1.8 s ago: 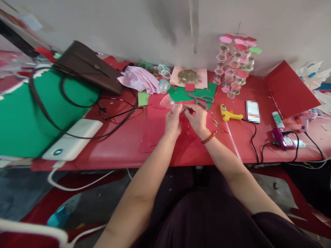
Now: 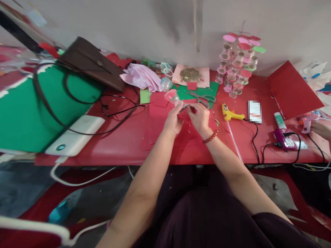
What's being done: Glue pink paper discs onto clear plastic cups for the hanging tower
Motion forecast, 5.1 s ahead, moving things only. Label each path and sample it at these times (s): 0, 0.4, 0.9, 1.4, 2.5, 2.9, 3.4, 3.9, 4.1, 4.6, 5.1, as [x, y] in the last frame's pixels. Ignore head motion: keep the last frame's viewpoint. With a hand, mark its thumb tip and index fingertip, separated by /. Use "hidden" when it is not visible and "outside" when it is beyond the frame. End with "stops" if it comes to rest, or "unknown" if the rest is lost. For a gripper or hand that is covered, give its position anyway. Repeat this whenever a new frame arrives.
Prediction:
right hand: [189, 108]/[185, 107] [190, 107]/[187, 107] [188, 107]/[185, 106] [190, 107]/[187, 108] [188, 108]/[186, 109] [189, 105]/[187, 106] [187, 107]/[185, 107] [189, 104]/[187, 105] [188, 104]/[187, 105] [189, 109]/[186, 108] [199, 97]/[198, 102]

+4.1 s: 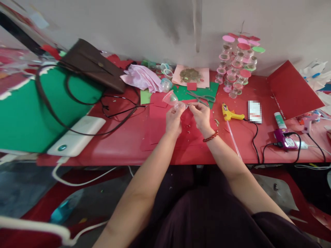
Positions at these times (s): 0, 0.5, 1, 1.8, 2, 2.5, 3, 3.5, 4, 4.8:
joined clear plastic cups with pink disc: [175, 102] [176, 102] [176, 103] [179, 104] [178, 105] [180, 106] [180, 105] [180, 105] [180, 105] [186, 99]
left hand: [184, 103]/[183, 107] [185, 102]/[182, 108] [177, 99]/[181, 105] [178, 98]/[182, 106] [178, 97]/[183, 106] [181, 100]/[183, 105] [180, 101]/[183, 107] [180, 101]/[182, 106] [181, 102]/[183, 106] [188, 107]/[182, 102]
right hand: [188, 104]/[186, 105] [189, 109]/[186, 109] [199, 97]/[198, 102] [195, 100]/[192, 103] [185, 107]/[183, 105] [189, 106]/[184, 106] [188, 110]/[184, 109] [185, 109]/[182, 109] [188, 108]/[185, 108] [191, 104]/[188, 104]

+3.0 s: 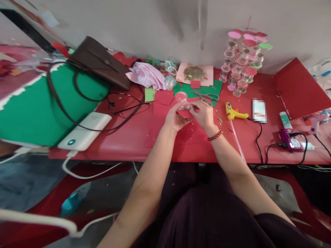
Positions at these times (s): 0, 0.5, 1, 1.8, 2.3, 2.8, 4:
joined clear plastic cups with pink disc: [184, 103] [184, 103] [184, 103] [189, 97] stops
left hand: [184, 99]/[186, 105] [184, 99]/[186, 104] [184, 99]/[186, 104] [192, 105]/[186, 100] [187, 103]/[189, 98] stops
right hand: [191, 108]/[187, 107] [189, 106]/[186, 107] [192, 106]/[189, 106] [195, 102]/[192, 102] [198, 103]/[189, 101] [194, 103]/[189, 102] [195, 103]/[192, 102]

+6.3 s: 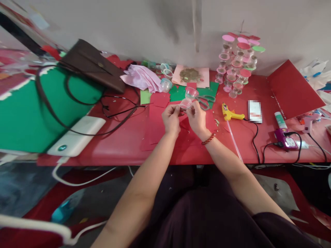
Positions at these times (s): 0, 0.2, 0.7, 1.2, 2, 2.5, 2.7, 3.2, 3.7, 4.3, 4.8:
joined clear plastic cups with pink disc: [189, 99] [189, 99] [193, 97] [193, 95] [175, 101] [174, 100] [174, 101] [172, 100] [175, 99] stops
left hand: [179, 103]/[180, 108] [180, 104]/[179, 108] [181, 105]/[181, 105] [181, 102]/[180, 105] [179, 101]/[184, 102] [177, 102]/[186, 101] [176, 103]/[184, 101] [172, 99]/[182, 98] [177, 102]/[183, 97] [177, 101]/[184, 96] [178, 101]/[186, 97]
right hand: [188, 110]/[190, 111] [187, 110]/[190, 111] [193, 101]/[197, 104] [195, 99]/[198, 103] [179, 104]/[185, 112] [176, 106]/[181, 113] [176, 106]/[182, 114] [180, 107]/[183, 113] [179, 108]/[180, 113] [178, 107]/[180, 113] [182, 110]/[183, 114]

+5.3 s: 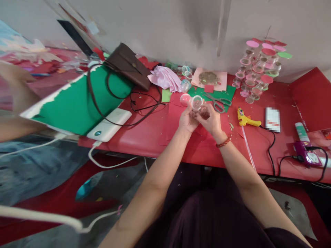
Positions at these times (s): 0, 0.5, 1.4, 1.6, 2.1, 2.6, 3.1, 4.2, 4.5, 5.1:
joined clear plastic cups with pink disc: [192, 102] [195, 100] [197, 101] [198, 101] [196, 102] [196, 100] [194, 100] [199, 102] stops
right hand: [197, 114]/[197, 110] [202, 108]/[199, 106] [202, 108]/[200, 108] [202, 105]/[201, 108] [206, 104]/[205, 109] [216, 100]/[214, 109] [203, 107]/[202, 106] [204, 110]/[202, 112] [203, 106]/[201, 108] [203, 109]/[202, 108]

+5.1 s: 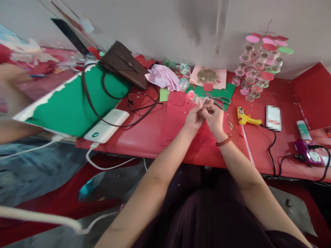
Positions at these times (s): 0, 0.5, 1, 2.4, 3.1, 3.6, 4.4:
right hand: [201, 108]/[200, 108] [202, 108]/[198, 109] [202, 109]/[200, 110] [204, 109]/[202, 112] [203, 109]/[201, 110] [201, 106]/[200, 105] [209, 103]/[205, 107]

